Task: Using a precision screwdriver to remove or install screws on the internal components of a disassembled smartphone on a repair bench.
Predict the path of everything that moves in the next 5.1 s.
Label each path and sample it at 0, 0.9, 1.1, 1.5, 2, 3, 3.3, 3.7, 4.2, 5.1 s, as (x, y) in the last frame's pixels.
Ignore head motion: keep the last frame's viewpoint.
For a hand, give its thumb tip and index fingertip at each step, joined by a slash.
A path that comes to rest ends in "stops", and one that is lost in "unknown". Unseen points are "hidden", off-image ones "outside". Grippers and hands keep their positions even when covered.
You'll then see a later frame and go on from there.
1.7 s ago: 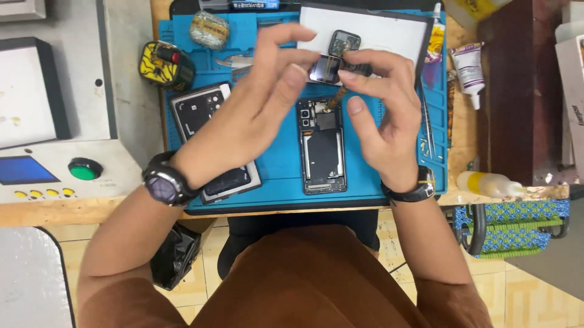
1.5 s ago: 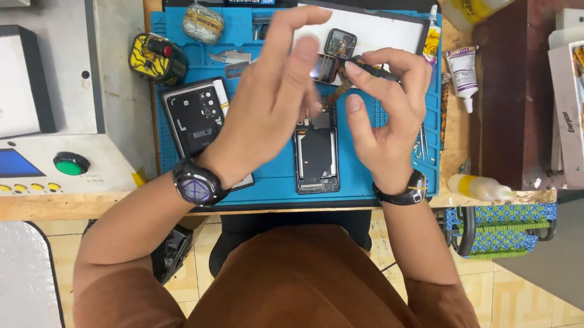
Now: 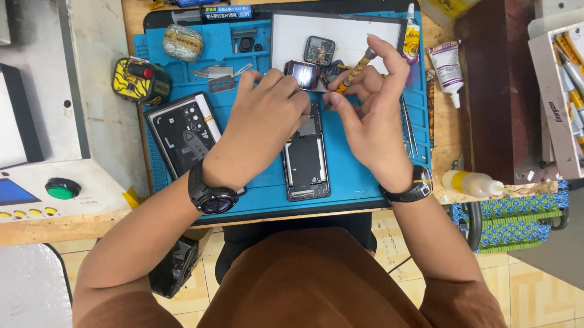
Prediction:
yellow patterned precision screwdriver: (354, 73) (342, 83) (338, 87) (334, 86) (323, 98) (331, 95) (330, 98) (329, 94) (325, 95) (367, 62)
black phone back cover: (186, 137) (186, 137) (186, 137) (186, 137) (191, 154) (223, 127) stops
small black-edged white tray: (193, 146) (193, 146) (193, 146) (193, 146) (194, 155) (236, 146) stops
double-edged razor blade: (222, 85) (222, 85) (222, 85) (222, 85) (222, 85) (232, 71) (233, 71) (234, 72) (223, 69) (223, 69)
left hand: (300, 106)/(295, 113) (297, 96)/(297, 109) (287, 94)/(290, 108) (199, 172)/(195, 178) (170, 168)/(163, 143) (196, 71)/(213, 60) (236, 78)/(238, 69) (231, 80)/(229, 70) (289, 66)/(309, 55) (307, 96)/(307, 103)
right hand: (333, 94)/(369, 43) (326, 100)/(354, 59) (324, 103)/(348, 65) (321, 102)/(342, 67) (322, 106)/(331, 84) (326, 108)/(329, 85) (331, 102)/(334, 80) (329, 104)/(332, 77) (331, 98)/(330, 73) (348, 74)/(402, 28)

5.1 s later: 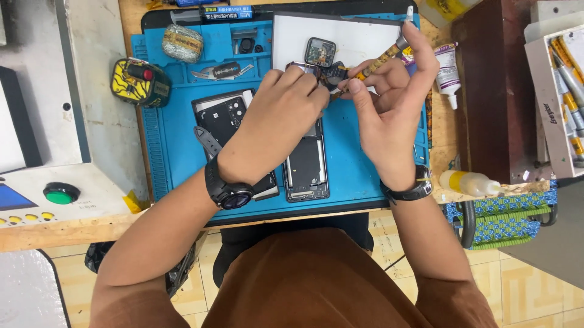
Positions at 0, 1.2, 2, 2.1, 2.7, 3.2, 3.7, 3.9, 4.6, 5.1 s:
yellow patterned precision screwdriver: (374, 66) (366, 67) (357, 70) (359, 70) (337, 84) (329, 93) (332, 88) (329, 93) stops
left hand: (311, 99)/(312, 106) (320, 100)/(316, 110) (320, 96)/(321, 106) (297, 93)/(300, 98) (227, 141)/(224, 153) (240, 141)/(211, 158) (285, 95)/(286, 85) (302, 88)/(317, 49) (307, 91)/(312, 39) (311, 99)/(305, 30)
right hand: (354, 77)/(410, 33) (347, 83)/(390, 35) (340, 89)/(375, 42) (338, 87)/(377, 44) (324, 100)/(350, 65) (319, 108)/(337, 79) (323, 100)/(339, 74) (330, 99)/(336, 73) (344, 107)/(336, 79) (340, 106)/(336, 82)

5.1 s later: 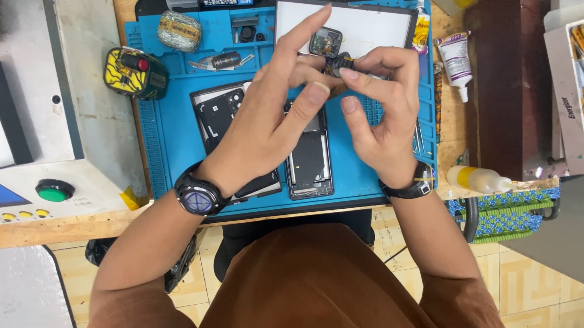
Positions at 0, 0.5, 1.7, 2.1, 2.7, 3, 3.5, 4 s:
yellow patterned precision screwdriver: (338, 88) (336, 75) (387, 56) (348, 69) (330, 77) (326, 84) (321, 81) (316, 92)
left hand: (322, 91)/(316, 15) (302, 62)/(298, 30) (321, 80)/(316, 96) (260, 120)/(249, 126) (251, 124)/(244, 118) (280, 81)/(284, 73) (299, 86)/(316, 34) (295, 79)/(302, 21)
right hand: (351, 98)/(347, 72) (326, 91)/(346, 49) (366, 68)/(425, 27) (333, 87)/(372, 39) (320, 94)/(345, 54) (317, 98)/(336, 67) (325, 98)/(332, 67) (331, 106)/(323, 74)

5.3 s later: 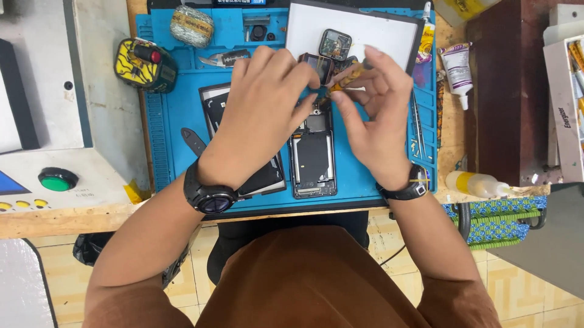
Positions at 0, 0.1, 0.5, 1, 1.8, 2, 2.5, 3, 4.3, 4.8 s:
yellow patterned precision screwdriver: (345, 79) (365, 71) (374, 70) (354, 74) (323, 86) (321, 89) (307, 92) (312, 94) (310, 101) (314, 94)
left hand: (312, 93)/(309, 84) (306, 94)/(305, 92) (310, 86)/(308, 99) (315, 80)/(314, 95) (264, 114)/(256, 106) (271, 87)/(277, 82) (286, 105)/(309, 77) (259, 46)/(292, 24) (290, 64)/(303, 38) (300, 68)/(299, 53)
right hand: (336, 94)/(371, 53) (347, 87)/(391, 46) (353, 86)/(402, 45) (341, 91)/(374, 46) (316, 103)/(339, 65) (314, 105)/(332, 68) (307, 105)/(315, 73) (328, 112)/(324, 68) (318, 112)/(321, 84) (315, 106)/(321, 80)

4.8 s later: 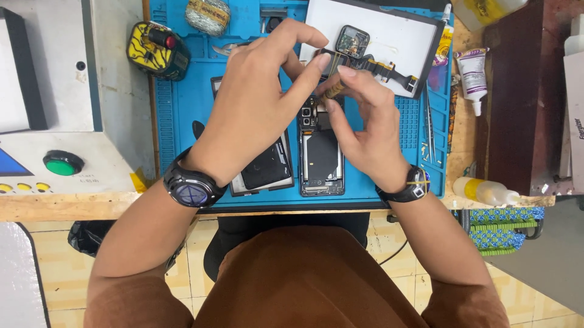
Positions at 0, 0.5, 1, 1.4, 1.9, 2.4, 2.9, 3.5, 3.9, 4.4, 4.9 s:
yellow patterned precision screwdriver: (333, 89) (368, 75) (379, 72) (361, 74) (355, 76) (353, 77) (330, 74) (327, 77) (317, 83) (301, 86) (319, 92)
left hand: (322, 62)/(323, 46) (310, 90)/(306, 80) (309, 87)/(307, 95) (312, 84)/(312, 93) (317, 84)/(308, 95) (294, 70)/(294, 82) (233, 122)/(244, 137) (279, 97)/(274, 89) (284, 95)/(283, 81) (291, 99)/(307, 64) (341, 97)/(349, 37)
right hand: (332, 103)/(343, 76) (347, 89)/(397, 52) (354, 85)/(411, 47) (345, 89)/(381, 49) (341, 92)/(373, 52) (340, 91)/(372, 56) (318, 88)/(348, 51) (316, 89)/(346, 57) (311, 96)/(327, 65) (296, 100)/(305, 69) (335, 99)/(324, 66)

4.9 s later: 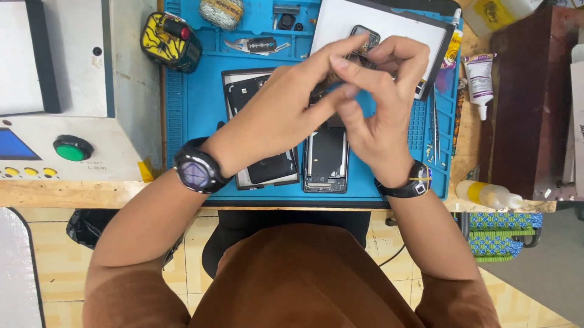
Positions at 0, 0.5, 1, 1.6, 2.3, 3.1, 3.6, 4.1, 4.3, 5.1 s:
yellow patterned precision screwdriver: (332, 87) (324, 84) (334, 76) (320, 81) (326, 79) (326, 79) (334, 68) (353, 60) (362, 57) (366, 57)
left hand: (353, 93)/(363, 34) (345, 84)/(312, 79) (329, 86)/(355, 65) (339, 100)/(348, 70) (276, 77)/(325, 36) (294, 81)/(323, 80) (288, 75)/(303, 65) (295, 83)/(299, 80) (305, 73)/(300, 82) (303, 73)/(303, 76)
right hand: (348, 94)/(338, 61) (338, 110)/(329, 66) (350, 90)/(345, 55) (335, 95)/(329, 62) (327, 85)/(336, 60) (322, 85)/(336, 59) (321, 88)/(349, 41) (338, 74)/(386, 27) (342, 73)/(397, 24) (351, 74)/(392, 26)

